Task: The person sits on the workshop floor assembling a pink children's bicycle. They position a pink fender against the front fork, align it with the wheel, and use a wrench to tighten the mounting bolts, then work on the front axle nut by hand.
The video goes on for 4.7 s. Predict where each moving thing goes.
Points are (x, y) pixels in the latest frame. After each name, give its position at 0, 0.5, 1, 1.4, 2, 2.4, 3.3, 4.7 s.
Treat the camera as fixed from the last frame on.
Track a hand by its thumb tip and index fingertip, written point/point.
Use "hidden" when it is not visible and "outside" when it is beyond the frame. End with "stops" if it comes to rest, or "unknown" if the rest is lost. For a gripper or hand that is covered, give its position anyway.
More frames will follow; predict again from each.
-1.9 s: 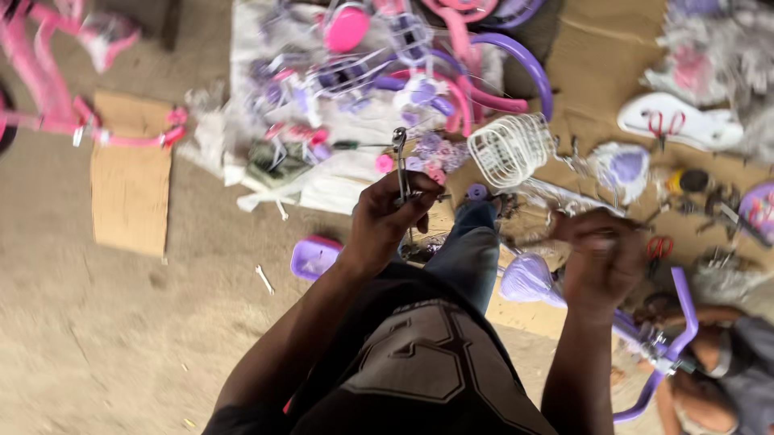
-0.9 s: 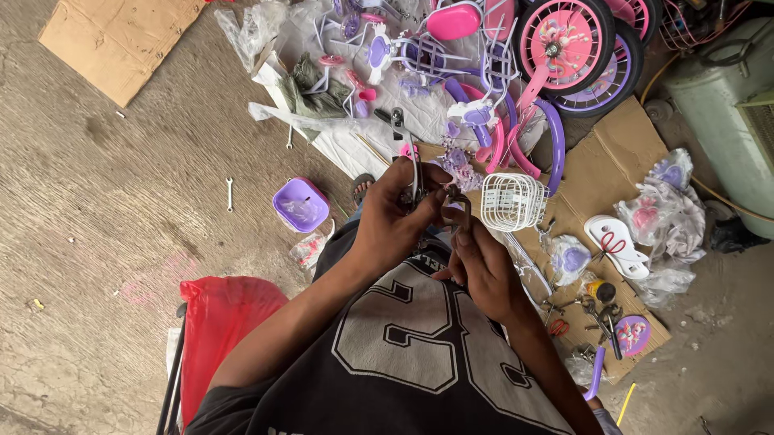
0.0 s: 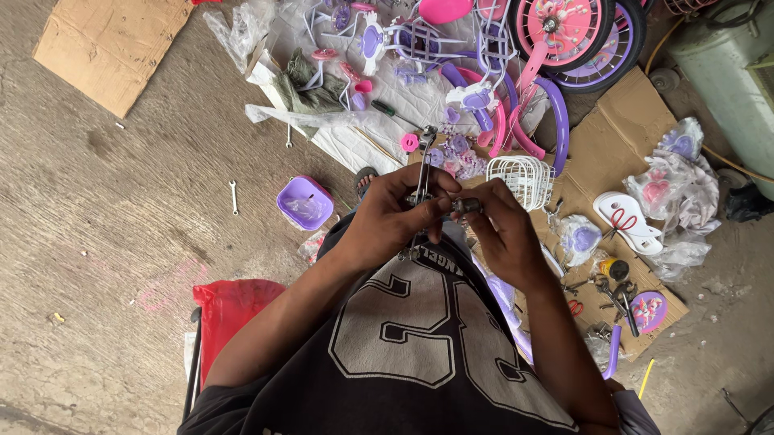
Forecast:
silver brake caliper: (422, 187) (418, 191) (424, 198) (437, 205) (446, 209) (446, 214) (416, 171) (15, 28)
L-shaped socket wrench: (467, 207) (467, 212) (465, 233) (476, 245) (491, 223) (509, 227) (476, 170) outside
left hand: (446, 204)/(453, 191) (445, 205)/(453, 195) (451, 218)/(455, 197) (460, 225)/(462, 200) (466, 232)/(477, 203) (470, 231)/(481, 211) (434, 172)/(428, 158) (40, 25)/(33, 7)
right hand: (468, 211)/(457, 203) (469, 222)/(463, 203) (460, 248)/(444, 242) (469, 253)/(460, 254) (496, 215)/(485, 192) (523, 173)/(506, 168) (462, 162)/(445, 164) outside

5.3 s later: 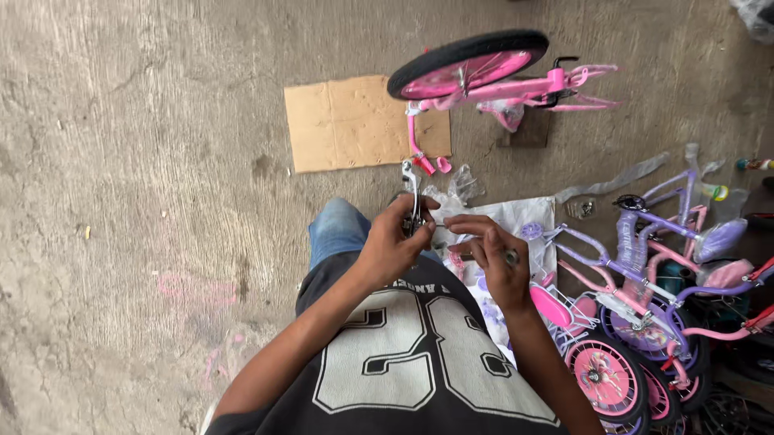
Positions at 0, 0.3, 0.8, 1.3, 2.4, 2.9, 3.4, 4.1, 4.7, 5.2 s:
silver brake caliper: (416, 205) (410, 172) (393, 134) (384, 134) (419, 298) (433, 357) (472, 346) (497, 346) (455, 392) (430, 376)
L-shaped socket wrench: (486, 245) (468, 228) (429, 200) (405, 196) (413, 356) (427, 413) (449, 412) outside (513, 421) (523, 433)
left hand: (432, 224)/(434, 208) (425, 193)/(430, 177) (397, 157)/(408, 146) (385, 159)/(399, 149) (417, 316)/(422, 314) (433, 373)/(435, 371) (467, 360)/(468, 364) (497, 359)/(496, 360) (459, 394)/(455, 389) (433, 380)/(429, 374)
right hand: (492, 227)/(456, 224) (477, 196)/(442, 191) (440, 179)/(417, 161) (409, 175)/(402, 167) (406, 334)/(418, 329) (431, 397)/(439, 395) (463, 402)/(463, 394) outside (523, 403)/(524, 414) (532, 402)/(534, 404)

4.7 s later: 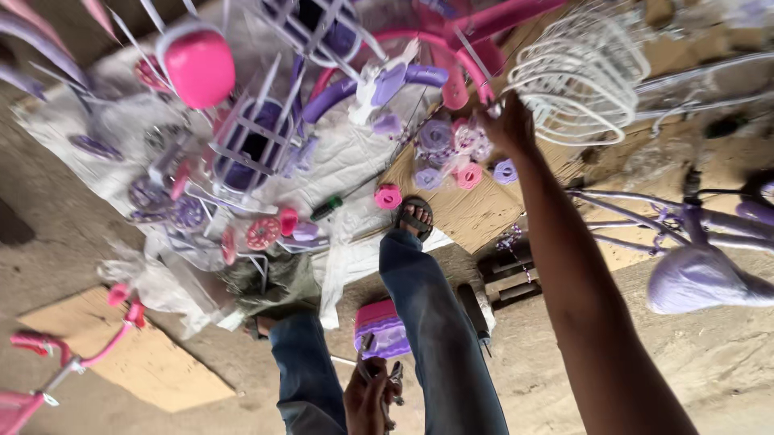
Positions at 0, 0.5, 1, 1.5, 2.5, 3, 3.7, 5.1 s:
silver brake caliper: (377, 369) (365, 387) (323, 417) outside outside outside outside (1, 422)
L-shaped socket wrench: (498, 111) (508, 125) (522, 142) (543, 292) outside outside outside (82, 322)
pink front fender with wire stay: (508, 18) (502, 36) (517, 79) (509, 238) (186, 375) (35, 420) (32, 410) (122, 331)
left hand: (384, 354)/(385, 342) (375, 375)/(375, 361) (332, 404)/(335, 388) (323, 429)/(327, 411) outside outside outside outside
right hand: (452, 88)/(486, 67) (450, 59)/(454, 48) (479, 105)/(488, 100) (506, 247)/(517, 254) outside/(60, 420) outside outside (51, 336)/(73, 333)

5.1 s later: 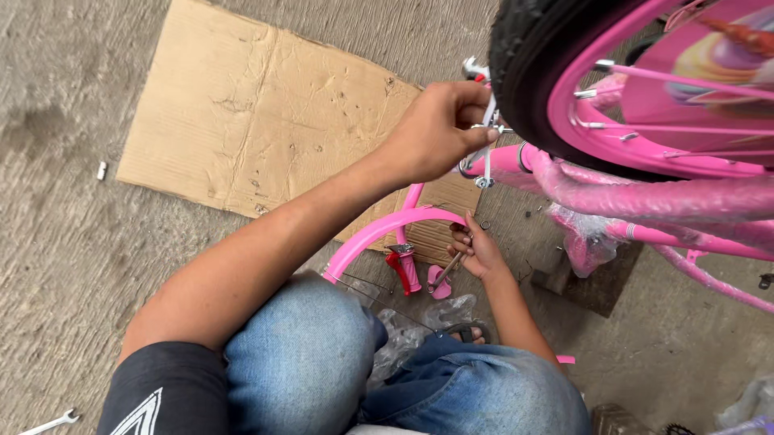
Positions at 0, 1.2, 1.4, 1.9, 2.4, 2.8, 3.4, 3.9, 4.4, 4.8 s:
silver brake caliper: (489, 123) (480, 149) (473, 149) (484, 155) (498, 156) (505, 164) (520, 186) (516, 172) (439, 161) hidden
L-shaped socket wrench: (450, 266) (450, 269) (449, 271) (445, 273) (443, 273) (448, 273) (451, 274) (478, 263) (504, 272) (506, 281)
pink front fender with wire stay: (387, 225) (405, 209) (406, 211) (389, 215) (389, 214) (405, 212) (404, 208) (454, 212) (559, 230) (568, 237)
left hand: (494, 136)/(490, 122) (461, 173)/(478, 150) (456, 174)/(471, 154) (465, 181)/(481, 168) (473, 173)/(495, 157) (475, 169)/(498, 153) (487, 184)/(516, 164) (475, 171)/(505, 160) (441, 169)/(468, 160) (404, 159)/(417, 141)
right hand: (462, 195)/(444, 217) (462, 202)/(439, 225) (462, 203)/(439, 225) (460, 204)/(438, 227) (458, 208)/(437, 233) (457, 207)/(436, 232) (452, 218)/(435, 234) (442, 229)/(438, 238) stops

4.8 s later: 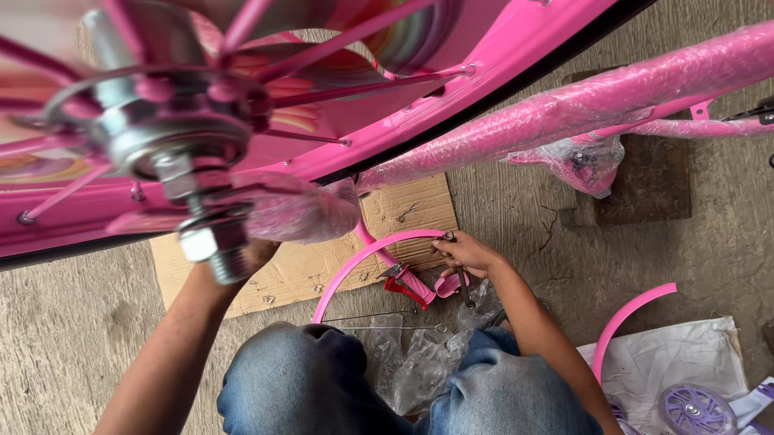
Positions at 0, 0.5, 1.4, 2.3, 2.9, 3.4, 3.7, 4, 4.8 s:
L-shaped socket wrench: (460, 272) (462, 240) (427, 223) (416, 236) stops
pink front fender with wire stay: (366, 251) (360, 280) (360, 280) (496, 234) (585, 236) (613, 237) (637, 186) (622, 144) (652, 46)
left hand: (295, 216)/(293, 196) (302, 217)/(313, 189) (304, 264)/(317, 235) (303, 246)/(311, 217) (312, 216)/(319, 204) (312, 207)/(318, 189) (314, 207)/(323, 189) (315, 205)/(323, 183) (323, 201)/(327, 179)
right hand: (416, 235)/(416, 246) (432, 227)/(431, 230) (415, 202)/(409, 180) (614, 238)/(599, 224) (769, 238)/(739, 232) outside/(755, 238) (670, 282)/(662, 252) (587, 304)/(576, 245) (603, 74)/(625, 41)

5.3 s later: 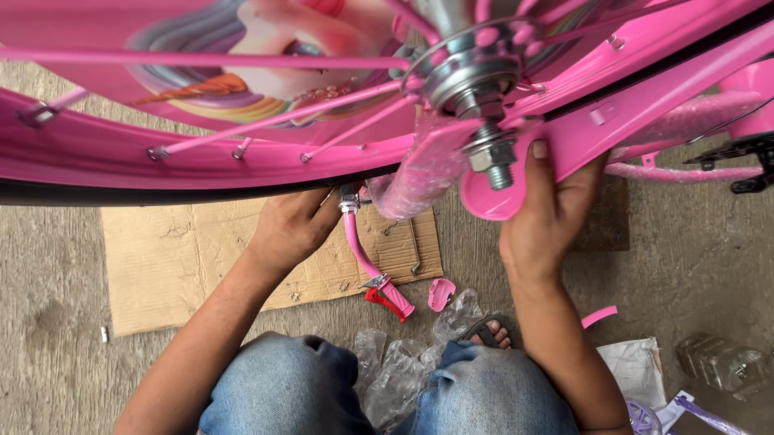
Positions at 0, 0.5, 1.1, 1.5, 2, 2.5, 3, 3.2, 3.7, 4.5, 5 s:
silver brake caliper: (350, 197) (351, 200) (353, 198) (345, 219) (343, 202) (352, 207) (352, 208) (352, 197) (339, 200) stops
pink front fender with wire stay: (617, 115) (614, 98) (606, 124) (586, 128) (592, 150) (581, 259) (503, 266) (498, 266) (488, 282) (514, 336) (516, 350)
left hand: (336, 201)/(346, 184) (339, 205)/(344, 190) (345, 204)/(346, 190) (333, 208)/(337, 190) (330, 201)/(332, 191) (355, 217)/(355, 188) (356, 218)/(356, 191) (354, 211)/(350, 192) (331, 240)/(307, 222) (470, 342)/(497, 328) (494, 356)/(498, 347)
right hand: (537, 149)/(575, 113) (502, 137)/(558, 105) (465, 166)/(460, 141) (423, 183)/(430, 169) (493, 173)/(507, 146) (616, 251)/(611, 245) (546, 250)/(522, 254) (540, 250)/(516, 255) (523, 266)/(504, 269) (526, 312)/(521, 317) (526, 302)/(518, 309)

